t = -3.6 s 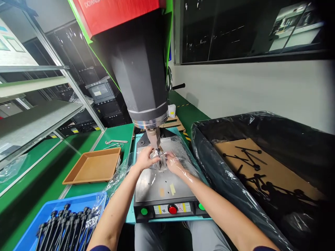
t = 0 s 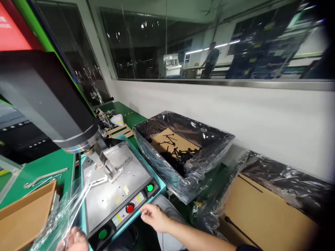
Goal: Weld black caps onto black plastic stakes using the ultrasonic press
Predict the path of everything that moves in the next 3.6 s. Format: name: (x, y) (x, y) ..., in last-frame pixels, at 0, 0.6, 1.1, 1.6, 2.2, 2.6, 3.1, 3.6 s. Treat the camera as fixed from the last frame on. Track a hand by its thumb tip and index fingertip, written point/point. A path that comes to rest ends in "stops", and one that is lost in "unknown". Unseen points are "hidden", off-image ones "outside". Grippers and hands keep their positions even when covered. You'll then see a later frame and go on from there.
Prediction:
clear plastic film sheet: hidden (83, 201) (83, 192) (85, 186) (85, 188) (88, 196) stops
black plastic stake: (109, 168) (109, 168) (108, 165) (107, 161) (124, 229) (121, 212) (121, 236) outside
right hand: (143, 217)/(139, 211) (106, 196)/(102, 183) (102, 164)/(102, 160) (99, 163)/(102, 160) (110, 215)/(117, 218) (117, 225)/(117, 215) (118, 243)/(112, 232) outside

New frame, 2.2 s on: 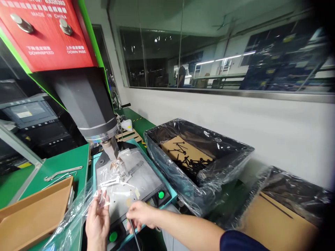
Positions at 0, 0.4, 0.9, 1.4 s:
clear plastic film sheet: (102, 185) (105, 193) stops
black plastic stake: (134, 234) (133, 215) (134, 238) outside
left hand: (96, 198)/(98, 195) (116, 225)/(114, 221) (132, 250)/(127, 241) outside/(112, 249)
right hand: (123, 215)/(129, 220) (131, 226)/(131, 216) (132, 244)/(127, 231) outside

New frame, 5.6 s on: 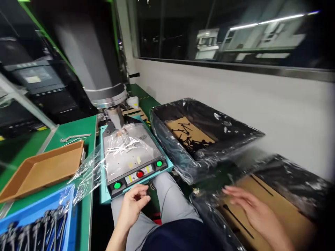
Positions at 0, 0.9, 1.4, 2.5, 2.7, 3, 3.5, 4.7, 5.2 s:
clear plastic film sheet: (113, 153) (113, 153) (113, 153) (111, 155) (110, 156) (108, 156) (107, 155) (111, 142) (104, 145)
black plastic stake: hidden (157, 196) (157, 200) (140, 171) (130, 158) (127, 141) (123, 134) (124, 138) (124, 138)
left hand: (150, 197)/(149, 188) (149, 199)/(148, 187) (151, 201)/(149, 192) (114, 168)/(113, 168) (114, 171)/(111, 171) (111, 170)/(109, 172) (110, 168)/(108, 169) (89, 160)/(88, 165) (85, 163)/(86, 163)
right hand: (231, 191)/(228, 197) (159, 200)/(153, 197) (158, 200)/(152, 201) (131, 156)/(132, 156) (126, 147)/(126, 146) (126, 140)/(126, 137) (122, 134)/(122, 130) (133, 133)/(134, 127) (131, 135)/(131, 129)

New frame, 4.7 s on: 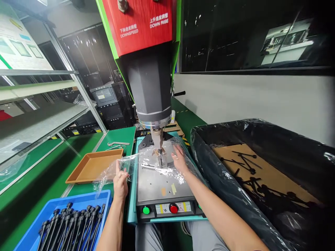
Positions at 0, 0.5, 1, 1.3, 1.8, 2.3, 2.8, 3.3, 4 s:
clear plastic film sheet: (147, 159) (139, 159) (148, 158) (151, 158) (148, 159) (148, 161) (146, 162) (147, 163) (144, 165)
left hand: (126, 172)/(124, 178) (122, 173)/(122, 173) (127, 178)/(128, 179) (138, 184)/(140, 186) (158, 159)/(157, 152) (162, 156)/(158, 153) (162, 157)/(159, 153) (165, 158)/(157, 153) (142, 211)/(134, 205)

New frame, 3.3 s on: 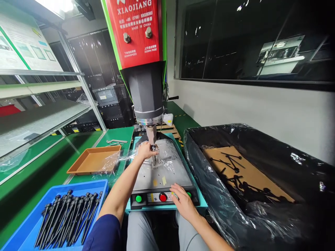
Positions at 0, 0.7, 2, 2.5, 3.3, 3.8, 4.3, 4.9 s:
clear plastic film sheet: (142, 158) (139, 158) (139, 158) (140, 156) (137, 153) (136, 154) (140, 160) (140, 160)
black plastic stake: (154, 155) (155, 153) (155, 153) (155, 153) (156, 151) (154, 173) (154, 190) (152, 204)
left hand: (158, 153)/(152, 148) (135, 198)/(129, 193) unknown
right hand: (173, 194)/(169, 191) (188, 195)/(194, 191) (191, 198)/(195, 191) (155, 200)/(152, 194) (153, 147)/(153, 145) (155, 164)/(154, 161) (152, 191)/(153, 184) (147, 195)/(149, 186)

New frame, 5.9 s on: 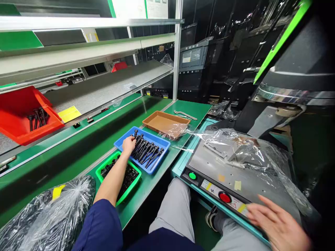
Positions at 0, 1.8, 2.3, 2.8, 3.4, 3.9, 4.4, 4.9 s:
black plastic stake: hidden hidden hidden outside outside (255, 243) (259, 250) (270, 234)
small black cap: hidden hidden (207, 230) (218, 189) (234, 207) (242, 213) (248, 216) (267, 204)
left hand: (135, 140)/(136, 139) (131, 162)/(127, 159) (211, 221)/(210, 225) (217, 187)/(216, 186) (230, 202)/(235, 202) (240, 220)/(247, 207) (250, 222)/(261, 217) (229, 164)/(229, 167)

